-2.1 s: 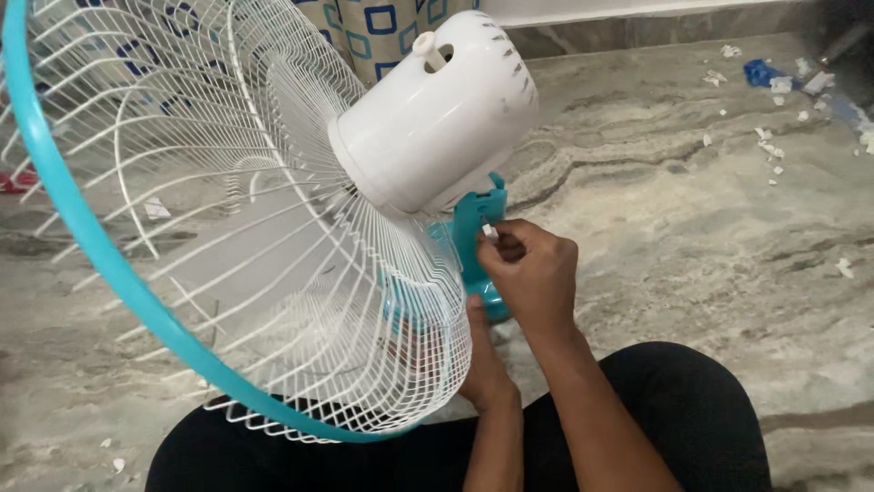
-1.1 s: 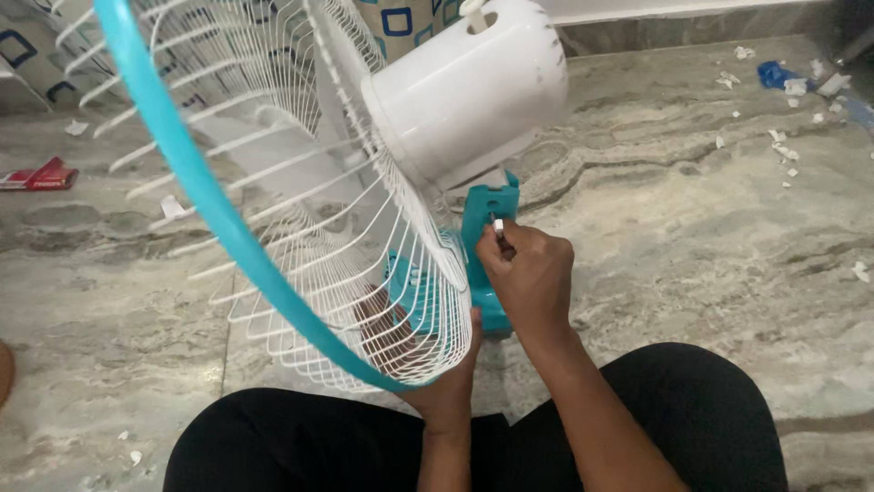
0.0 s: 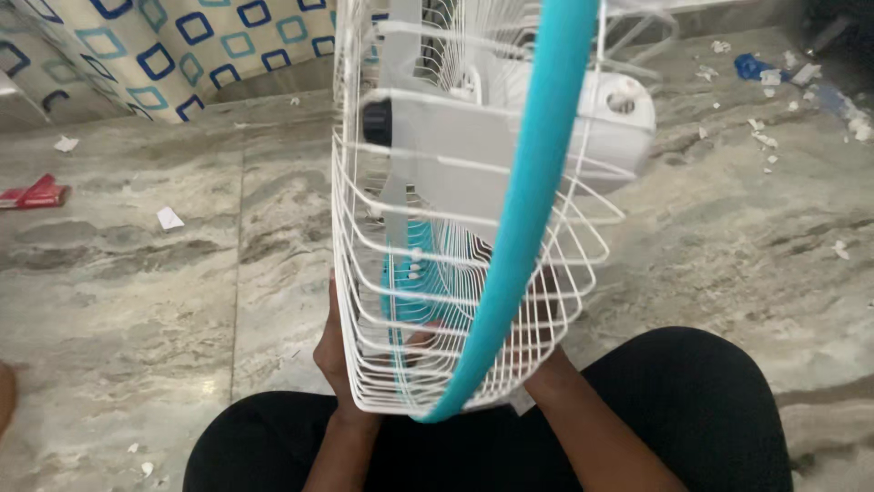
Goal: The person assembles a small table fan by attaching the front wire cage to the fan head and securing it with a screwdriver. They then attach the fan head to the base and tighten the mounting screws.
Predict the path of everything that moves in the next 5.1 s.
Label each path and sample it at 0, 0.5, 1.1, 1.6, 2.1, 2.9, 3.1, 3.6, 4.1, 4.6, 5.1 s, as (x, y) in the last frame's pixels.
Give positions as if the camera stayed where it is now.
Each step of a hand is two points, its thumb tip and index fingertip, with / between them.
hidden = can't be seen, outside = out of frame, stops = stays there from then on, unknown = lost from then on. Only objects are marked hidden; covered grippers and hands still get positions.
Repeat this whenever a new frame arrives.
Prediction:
white and teal table fan: (471, 198) (444, 198) (436, 195) (442, 190) (421, 192) (428, 196) (430, 196) (442, 195) (437, 195) (458, 198) (444, 201)
left hand: (426, 315)/(339, 260) (405, 324)/(360, 289) (415, 328)/(391, 298) (408, 322)/(376, 295) (423, 325)/(379, 284) (410, 330)/(377, 293) (404, 330)/(371, 297) (409, 329)/(382, 305) (404, 335)/(386, 318) (427, 329)/(383, 299) (412, 330)/(377, 301)
right hand: (478, 266)/(480, 279) (472, 248)/(474, 257) (483, 257)/(490, 276) (483, 245)/(480, 259) (476, 234)/(460, 236) (492, 247)/(490, 257) (485, 249)/(495, 275) (480, 239)/(466, 243) (484, 251)/(496, 266) (469, 258)/(476, 278) (474, 252)/(477, 265)

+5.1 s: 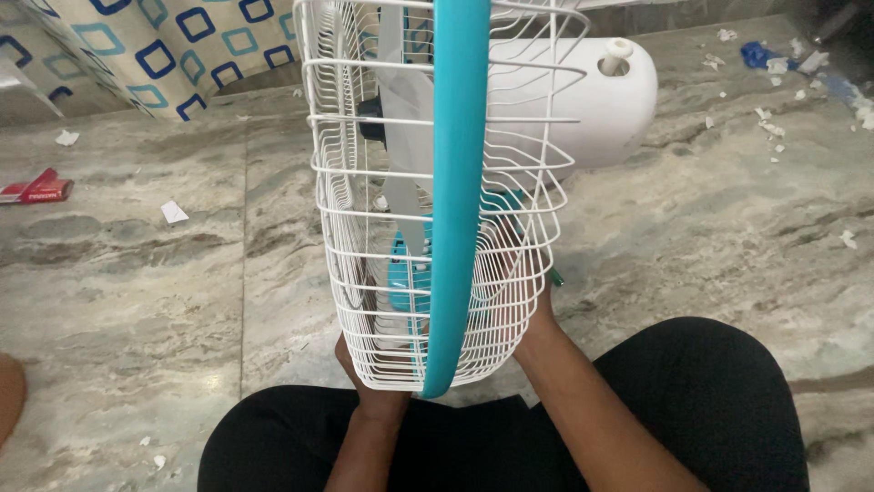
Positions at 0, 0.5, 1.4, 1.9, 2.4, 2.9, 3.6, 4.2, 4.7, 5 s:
white and teal table fan: (451, 189) (434, 181) (358, 199) (335, 194) (340, 181) (333, 183) stops
left hand: (421, 319)/(385, 290) (424, 317)/(393, 286) (446, 337)/(386, 304) (454, 356)/(419, 329) (526, 338)/(493, 299) (487, 235)/(474, 198) (472, 219)/(501, 231) (491, 234)/(474, 215) (480, 233)/(459, 220) (519, 286)/(491, 263)
right hand: (482, 240)/(485, 252) (479, 241)/(485, 237) (475, 236)/(475, 256) (480, 234)/(472, 257) (481, 238)/(479, 246) (499, 244)/(507, 231) (497, 259)/(505, 258) (506, 245)/(509, 260) (514, 236)/(511, 262) (529, 238)/(518, 259)

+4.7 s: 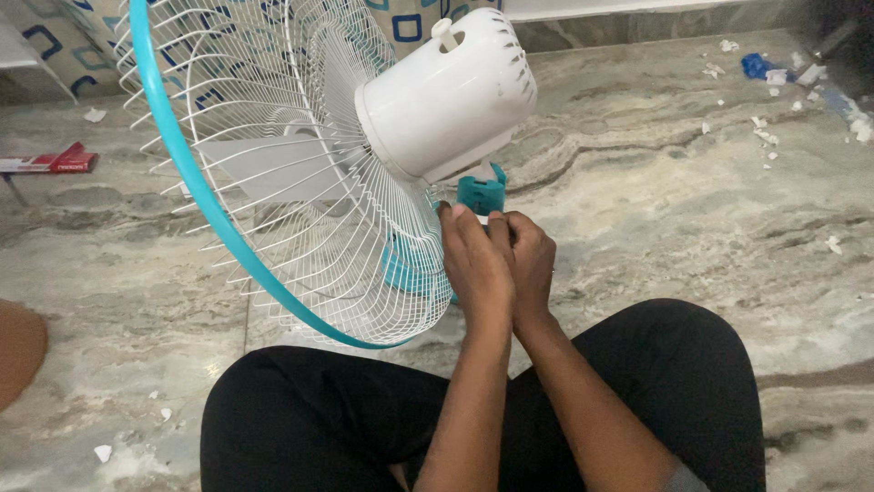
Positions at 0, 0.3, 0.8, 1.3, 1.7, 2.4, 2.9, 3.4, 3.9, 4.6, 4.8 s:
white and teal table fan: (330, 159) (330, 161) (336, 159) (329, 164) (324, 168) (401, 135) (429, 132) (426, 130) (429, 126) (466, 135) (472, 129)
left hand: (462, 207)/(446, 199) (496, 256)/(475, 240) (453, 296)/(445, 291) (398, 268)/(397, 263) (395, 271)/(401, 269) (426, 251)/(436, 262) (426, 247)/(425, 247) (407, 218)/(402, 203) (416, 221)/(407, 219) (414, 239)/(394, 232) (406, 238)/(379, 233)
right hand: (494, 214)/(492, 239) (508, 217)/(500, 237) (486, 279)/(503, 275) (465, 288)/(492, 268) (474, 277)/(487, 250) (536, 163)/(519, 160) (521, 191)/(525, 190) (444, 239)/(460, 232) (458, 237)/(474, 226) (505, 245)/(516, 222) (538, 240)/(550, 223)

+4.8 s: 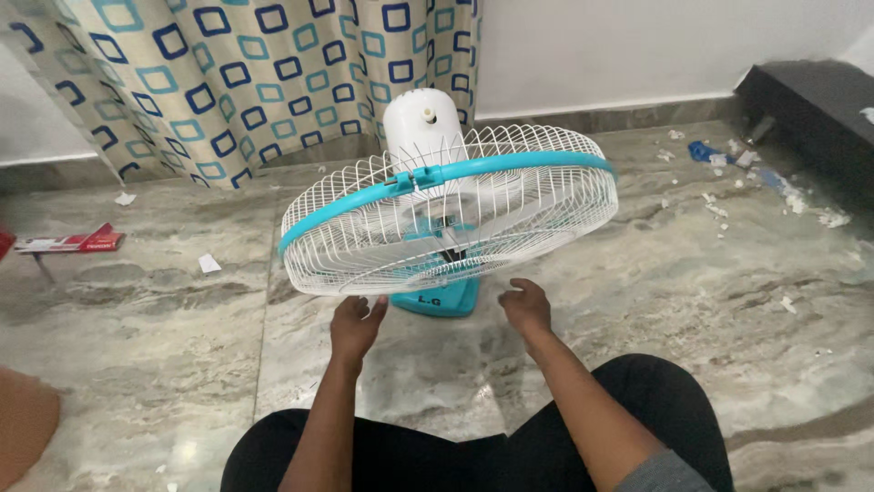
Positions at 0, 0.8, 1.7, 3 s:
white and teal table fan: (440, 208) (456, 225) (447, 240) (476, 351)
left hand: (387, 298)/(365, 295) (334, 287)/(278, 239) (309, 302)/(263, 249) outside
right hand: (503, 296)/(514, 281) (604, 235)/(636, 189) (585, 252)/(628, 208) (811, 368)/(869, 324)

